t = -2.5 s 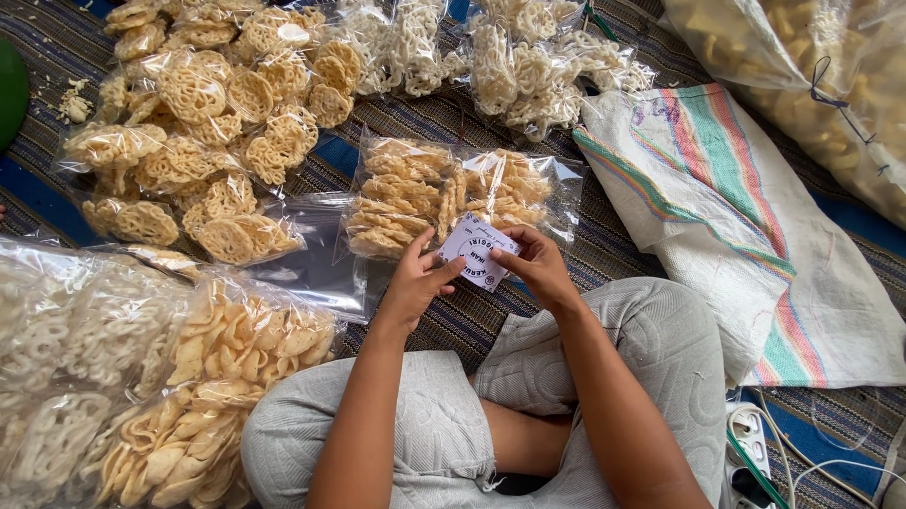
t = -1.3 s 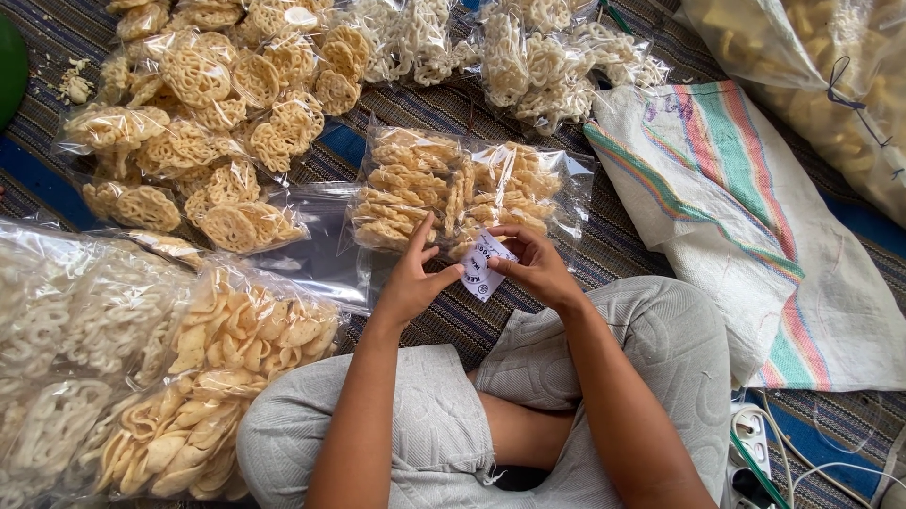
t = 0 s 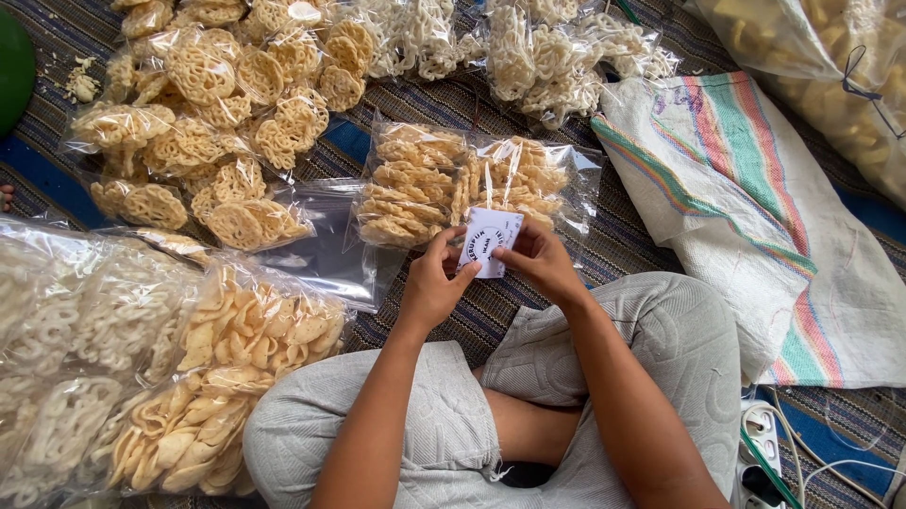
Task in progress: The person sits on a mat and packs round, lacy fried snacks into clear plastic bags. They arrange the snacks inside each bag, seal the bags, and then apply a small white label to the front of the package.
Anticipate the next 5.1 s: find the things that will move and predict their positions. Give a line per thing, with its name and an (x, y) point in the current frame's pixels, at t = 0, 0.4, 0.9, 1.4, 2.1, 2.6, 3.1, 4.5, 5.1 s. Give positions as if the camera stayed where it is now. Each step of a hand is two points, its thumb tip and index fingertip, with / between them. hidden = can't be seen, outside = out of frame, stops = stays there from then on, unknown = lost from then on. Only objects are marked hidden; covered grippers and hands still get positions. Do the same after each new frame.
small white printed label: (490, 242) (484, 252) (501, 236) (484, 252) (465, 274) (488, 245) (464, 250) (485, 264) (676, 184)
left hand: (475, 264)/(459, 230) (472, 267)/(463, 232) (461, 260)/(445, 221) (473, 265)/(453, 224) (455, 266)/(457, 219) (462, 249)/(439, 223) (444, 243)/(454, 233) (462, 250)/(478, 242) (402, 227)/(409, 227)
right hand: (490, 255)/(498, 235) (504, 247)/(532, 187) (512, 234)/(521, 205) (496, 245)/(505, 233) (488, 260)/(488, 216) (509, 235)/(494, 230) (517, 242)/(506, 226) (499, 255)/(498, 230) (680, 182)/(693, 175)

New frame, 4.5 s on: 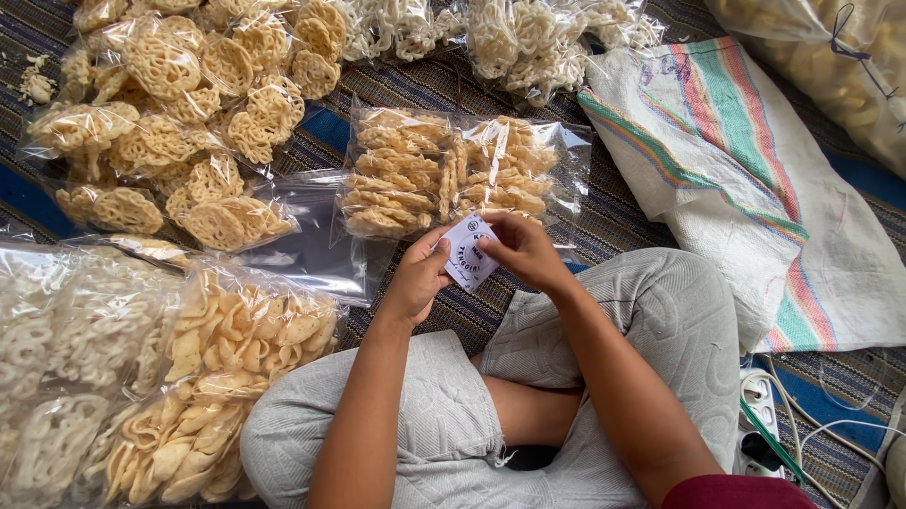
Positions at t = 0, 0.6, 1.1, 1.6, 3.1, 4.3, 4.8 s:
small white printed label: (470, 252) (660, 160) (601, 188) (581, 187) (554, 189) (543, 189) (533, 190)
left hand: (445, 239)/(462, 229) (382, 218)/(390, 218) (386, 226)/(391, 223) (386, 227)/(392, 223) (390, 223)/(393, 221) (398, 223)/(402, 219) (407, 222)/(408, 219)
right hand: (483, 242)/(482, 216) (665, 157)/(677, 150) (608, 180)/(604, 179) (590, 181)/(589, 177) (569, 199)/(576, 180) (559, 160)/(544, 164) (539, 187)/(535, 181)

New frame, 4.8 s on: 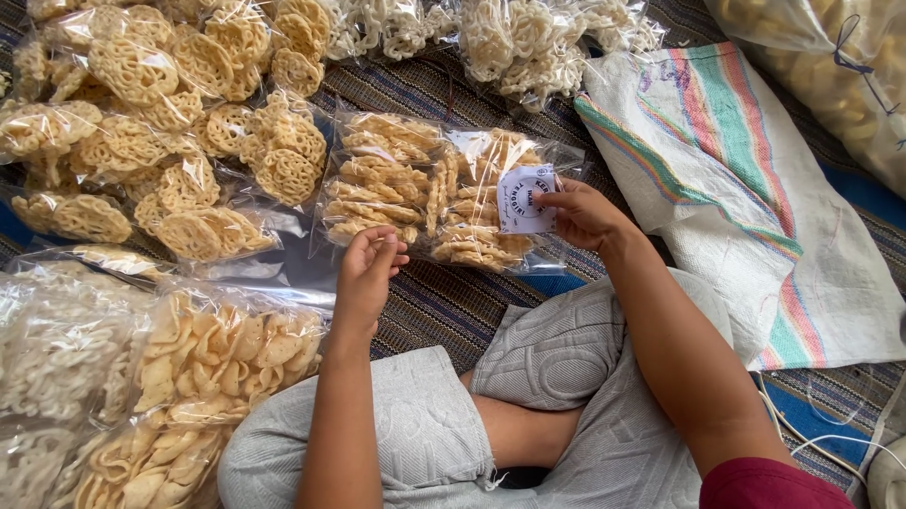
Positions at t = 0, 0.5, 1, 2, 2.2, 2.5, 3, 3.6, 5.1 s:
small white printed label: (525, 199) (515, 202) (497, 196) (481, 200) (477, 201) (456, 203) (460, 201) (459, 204) (394, 237)
clear bag of stacked golden crackers: (440, 192) (439, 193) (431, 190) (423, 191) (419, 188) (409, 187) (414, 188) (421, 198) (363, 210)
left hand: (393, 236)/(394, 230) (414, 248)/(408, 241) (421, 252)/(411, 245) (423, 256)/(408, 246) (423, 255)/(406, 246) (421, 256)/(397, 244) (419, 256)/(400, 245) (421, 267)/(408, 271) (409, 334)/(414, 332)
right hand: (531, 198)/(527, 191) (535, 187)/(531, 191) (524, 190)/(520, 187) (514, 200)/(496, 196) (515, 193)/(504, 192) (504, 188)/(481, 189) (502, 199)/(490, 198) (566, 200)/(570, 193) (503, 251)/(499, 250)

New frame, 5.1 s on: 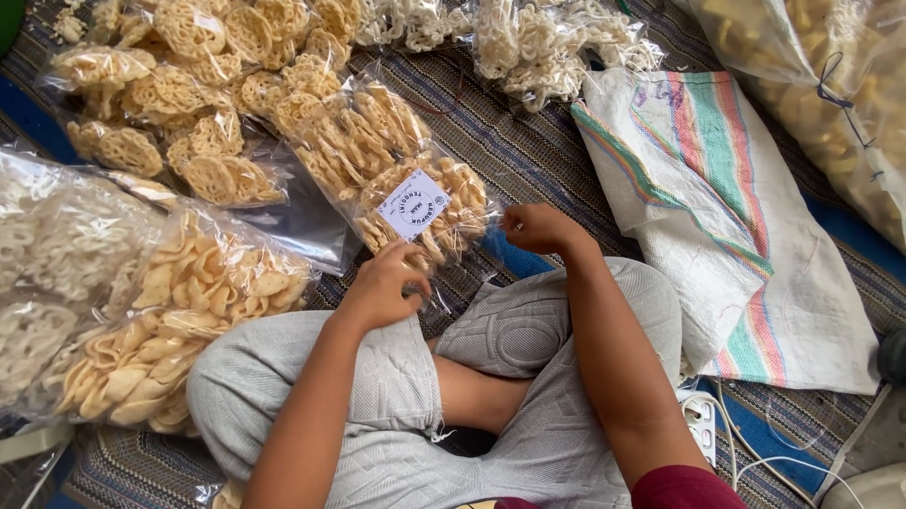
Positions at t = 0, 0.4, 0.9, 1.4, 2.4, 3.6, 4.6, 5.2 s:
small white printed label: (413, 205) (419, 208) (438, 204) (425, 198) (416, 185) stops
clear bag of stacked golden crackers: (389, 174) (390, 181) (422, 175) (413, 170) (420, 157) stops
left hand: (412, 292)/(418, 292) (386, 210)/(345, 216) (408, 194)/(372, 193) (420, 202)/(375, 178) (410, 276)/(373, 258) (414, 278)/(393, 252) (398, 279)/(388, 252) (400, 283)/(384, 254)
right hand: (510, 232)/(507, 232) (492, 189)/(494, 189) (479, 214)/(490, 179) (455, 223)/(465, 186) (425, 283)/(420, 281) (413, 283)/(416, 282) (447, 292)/(455, 293) (538, 281)/(540, 290)

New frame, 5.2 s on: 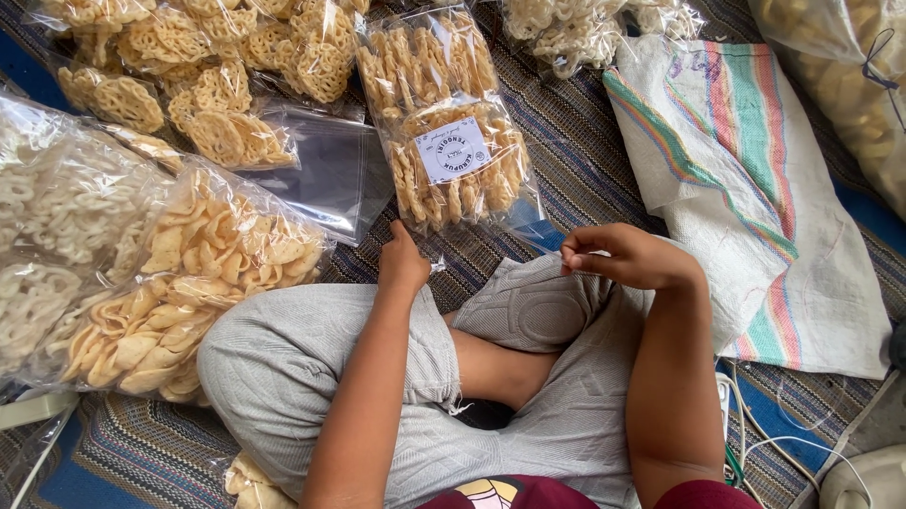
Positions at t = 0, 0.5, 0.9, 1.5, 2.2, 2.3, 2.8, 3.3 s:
clear bag of stacked golden crackers: (443, 124) (442, 127) (443, 128) (461, 131) (470, 133) (457, 134) stops
left hand: (415, 258)/(398, 229) (417, 265)/(392, 224) (420, 264)/(390, 220) (461, 251)/(400, 222) (433, 232)/(402, 220) (430, 230)/(399, 214) (504, 225)/(498, 206) (515, 230)/(509, 231)
right hand: (568, 261)/(568, 271) (673, 255)/(672, 262) (812, 200)/(811, 195) (709, 184)/(703, 168) (697, 183)/(701, 150) (697, 182)/(691, 150) (643, 222)/(608, 159) (550, 250)/(526, 191)

